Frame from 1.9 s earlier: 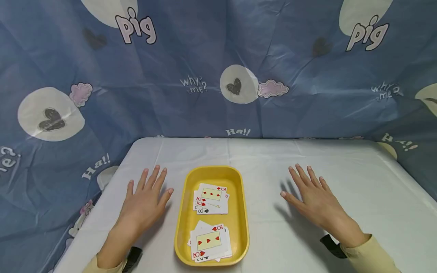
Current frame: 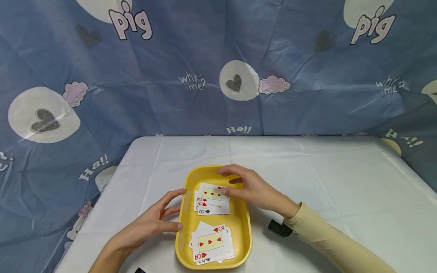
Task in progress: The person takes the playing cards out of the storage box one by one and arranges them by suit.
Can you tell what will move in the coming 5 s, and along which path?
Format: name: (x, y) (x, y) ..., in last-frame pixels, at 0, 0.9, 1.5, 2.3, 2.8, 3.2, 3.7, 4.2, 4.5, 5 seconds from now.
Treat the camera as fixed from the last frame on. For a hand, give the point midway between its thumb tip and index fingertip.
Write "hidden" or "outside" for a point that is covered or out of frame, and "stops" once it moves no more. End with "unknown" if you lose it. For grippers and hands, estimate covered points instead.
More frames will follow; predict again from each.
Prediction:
three of diamonds card: (212, 194) (210, 196) (211, 204) (208, 197) (214, 196) (221, 184) (250, 175) (263, 183) (259, 185) (259, 186)
right hand: (214, 183) (199, 192) (199, 203) (196, 193) (205, 187) (217, 175) (247, 167) (258, 176) (255, 179) (255, 179)

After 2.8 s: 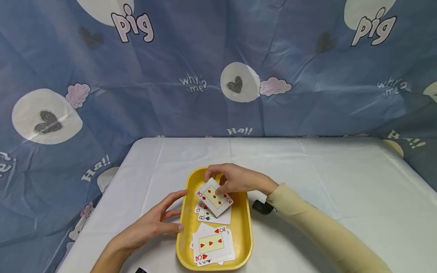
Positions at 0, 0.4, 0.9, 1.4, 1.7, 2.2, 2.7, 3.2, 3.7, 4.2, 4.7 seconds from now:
three of diamonds card: (214, 197) (222, 185) (251, 176) (264, 184) (260, 186) stops
right hand: (206, 188) (218, 176) (248, 168) (259, 177) (256, 181) (256, 180) (241, 172) (211, 187) (204, 195) (203, 207) (200, 204)

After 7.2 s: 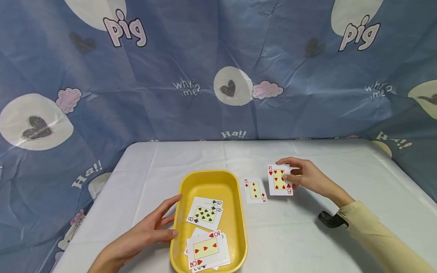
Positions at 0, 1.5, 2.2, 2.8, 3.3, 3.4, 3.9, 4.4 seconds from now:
six of hearts card: (280, 180) (283, 188) stops
eight of spades card: (205, 215) (205, 215) (205, 215) (205, 215) (204, 219) (203, 219) (202, 215) (199, 205)
right hand: (274, 172) (264, 173) (222, 194) (198, 197) (193, 211) (194, 214) (195, 213) (192, 195)

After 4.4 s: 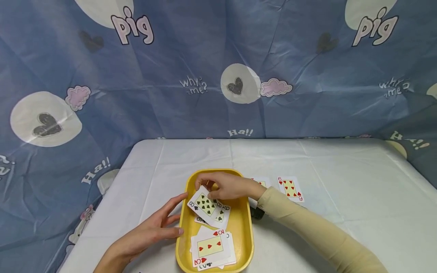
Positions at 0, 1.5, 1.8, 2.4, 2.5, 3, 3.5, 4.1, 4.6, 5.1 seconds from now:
eight of spades card: (206, 205) (220, 176) (234, 174) (280, 175) (288, 175) (316, 187) stops
right hand: (198, 194) (221, 165) (237, 163) (281, 163) (288, 164) (314, 176) (314, 180) (310, 173) (293, 175) (262, 185)

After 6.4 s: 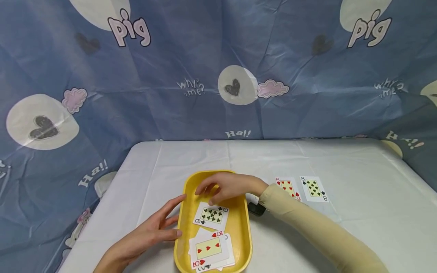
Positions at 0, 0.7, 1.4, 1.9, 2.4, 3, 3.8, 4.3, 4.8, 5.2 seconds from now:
nine of clubs card: (211, 216) (210, 216) (208, 211) (206, 205) (205, 191) (205, 179) (245, 175) (276, 173) (310, 174) (336, 176)
right hand: (199, 200) (201, 214) (199, 205) (197, 196) (197, 181) (204, 168) (247, 166) (278, 164) (311, 163) (333, 165)

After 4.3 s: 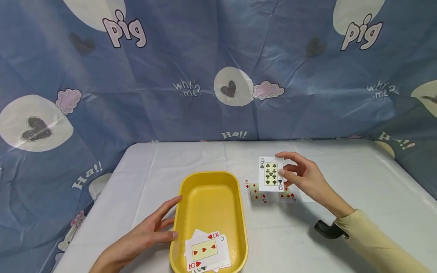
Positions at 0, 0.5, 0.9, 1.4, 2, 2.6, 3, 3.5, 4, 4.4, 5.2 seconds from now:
nine of clubs card: (271, 174) (304, 174) (330, 176) (337, 185) (336, 189) stops
three of hearts card: (204, 249) (204, 249) (204, 249) (204, 249) (204, 249) (204, 249) (204, 249) (204, 249) (204, 249) (204, 250) (208, 217)
right hand: (273, 165) (305, 164) (327, 166) (334, 176) (335, 181) (310, 174) (280, 177) (232, 203) (196, 236) (195, 261) (196, 217)

